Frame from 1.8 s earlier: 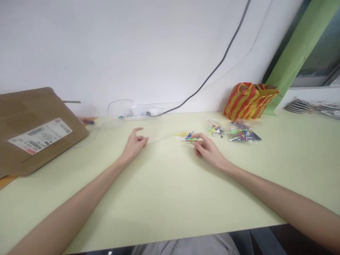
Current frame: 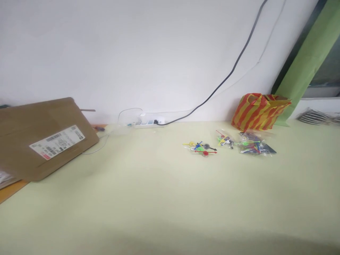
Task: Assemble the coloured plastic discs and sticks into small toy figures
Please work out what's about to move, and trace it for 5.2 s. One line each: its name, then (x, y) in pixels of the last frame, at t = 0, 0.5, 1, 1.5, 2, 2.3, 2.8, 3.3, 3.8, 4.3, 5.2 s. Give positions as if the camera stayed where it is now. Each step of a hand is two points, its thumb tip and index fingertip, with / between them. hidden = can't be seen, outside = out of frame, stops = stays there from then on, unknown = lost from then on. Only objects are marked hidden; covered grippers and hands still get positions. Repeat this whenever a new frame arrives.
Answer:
red plastic disc: (206, 153) (206, 153) (206, 153) (206, 153) hidden hidden hidden hidden hidden (183, 165) (187, 176)
red plastic stick: (209, 152) (209, 152) (209, 152) hidden hidden hidden (197, 152) (198, 162) (193, 166) (182, 162) (190, 177)

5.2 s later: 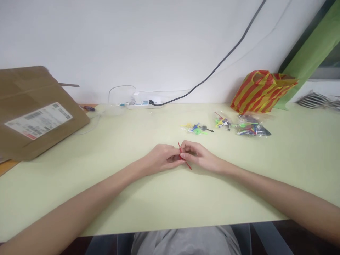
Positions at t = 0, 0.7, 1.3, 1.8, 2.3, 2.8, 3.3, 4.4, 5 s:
red plastic disc: (182, 156) (182, 158) (185, 160) (186, 160) (171, 145) (174, 146) (179, 149) (181, 160) (181, 158)
red plastic stick: (185, 157) (185, 158) (188, 160) (190, 160) (199, 145) (197, 147) (197, 146) (192, 142) (196, 143)
left hand: (184, 163)/(177, 164) (185, 163)/(177, 167) (187, 165)/(180, 168) (188, 162)/(179, 167) (170, 147)/(171, 147) (175, 150)/(175, 147) (182, 152)/(179, 154) (183, 162)/(184, 162) (182, 161)/(184, 162)
right hand: (179, 155)/(184, 157) (179, 157)/(184, 158) (183, 159)/(188, 160) (184, 159)/(188, 158) (197, 144)/(198, 144) (195, 146)/(197, 147) (194, 146)/(196, 147) (205, 142)/(194, 142) (199, 143)/(191, 146)

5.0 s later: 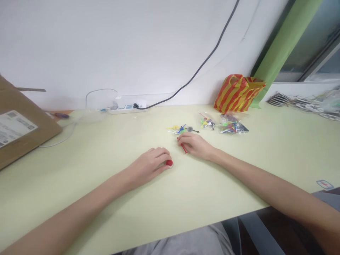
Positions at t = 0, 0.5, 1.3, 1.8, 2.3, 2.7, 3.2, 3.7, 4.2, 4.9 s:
red plastic stick: (183, 146) (187, 146) (191, 142) (193, 145) (195, 144) (199, 149) stops
green plastic disc: (184, 133) (184, 133) (184, 133) (184, 133) (184, 133) (184, 133) (184, 133) (184, 133) (183, 131) (196, 119)
green plastic stick: (185, 134) (185, 134) (185, 134) (185, 134) (185, 134) (185, 134) (185, 134) (185, 134) (184, 130) (194, 120)
right hand: (186, 145)/(179, 149) (190, 144)/(187, 150) (185, 143)/(190, 144) (187, 140)/(191, 144) (192, 140)/(196, 145) (191, 138)/(194, 142) (191, 145)/(195, 146) (188, 137)/(189, 139) (187, 136)/(180, 135) (195, 128)/(190, 127)

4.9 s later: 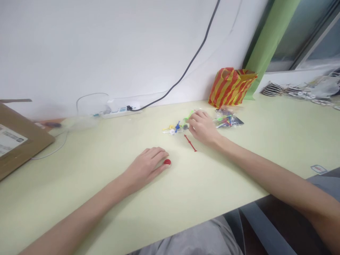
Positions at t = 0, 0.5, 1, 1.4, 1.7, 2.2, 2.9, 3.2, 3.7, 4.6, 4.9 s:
red plastic stick: (190, 143) (190, 143) (190, 143) (190, 143) (190, 143) (190, 143) (190, 143) (190, 143) (190, 143) (201, 144) hidden
green plastic disc: (190, 116) (159, 144) (154, 146) (160, 155) (164, 155) (166, 161) (158, 152) stops
green plastic stick: (188, 118) (160, 143) (159, 148) (158, 152) (165, 152) (170, 152) (180, 148) (179, 146) (189, 147) (191, 140) (188, 136)
left hand: (167, 164)/(169, 160) (161, 153)/(162, 155) (159, 150)/(159, 152) (165, 157)/(164, 156) (165, 158)/(165, 158) (166, 163)/(167, 161) (159, 155)/(160, 152) stops
right hand: (190, 126)/(185, 125) (171, 156)/(161, 152) (173, 152)/(168, 155) (166, 156)/(166, 157) (170, 156)/(169, 159) (174, 159)/(177, 159) (182, 144)/(184, 149) (180, 142)/(181, 144) (185, 142)/(187, 146) (189, 137)/(189, 142) (189, 138)/(191, 137)

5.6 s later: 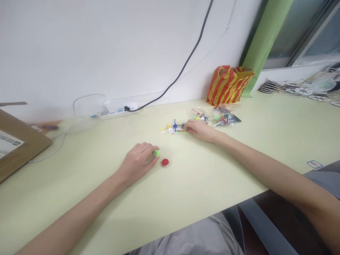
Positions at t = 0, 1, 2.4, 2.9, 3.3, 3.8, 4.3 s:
green plastic disc: (157, 153) (155, 163) hidden hidden (159, 166) stops
green plastic stick: (182, 131) (173, 137) stops
blue plastic disc: (175, 126) (175, 126) (175, 126) (176, 119) (156, 137) (155, 146) (160, 152)
blue plastic stick: (175, 123) (175, 123) (176, 124) (176, 119) (158, 137) (154, 145) (157, 149)
left hand: (157, 155)/(159, 152) (162, 166)/(162, 162) (170, 178)/(179, 161) (170, 175)/(178, 154) (160, 154)/(157, 136) (157, 151)/(158, 146) (163, 156)/(166, 152)
right hand: (191, 131)/(187, 133) (168, 164)/(167, 164) (182, 136)/(172, 133) (184, 130)/(174, 122) (174, 149)/(156, 139) (169, 155)/(155, 149) (164, 153)/(162, 153)

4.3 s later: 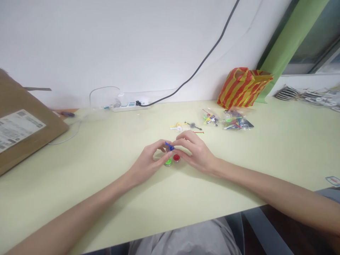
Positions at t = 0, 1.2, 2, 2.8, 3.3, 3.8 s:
blue plastic disc: (171, 147) (172, 153) (179, 167) (164, 151) stops
blue plastic stick: (168, 145) (173, 154) (182, 164) (191, 136) (190, 136) (195, 136)
left hand: (173, 152)/(175, 148) (174, 158)/(176, 157) (175, 169)/(178, 168) (163, 153)/(164, 151) stops
right hand: (175, 149)/(172, 149) (179, 156)/(171, 159) (180, 169)/(183, 170) (193, 137)/(190, 139) (193, 135)/(191, 139) (197, 137)/(190, 140)

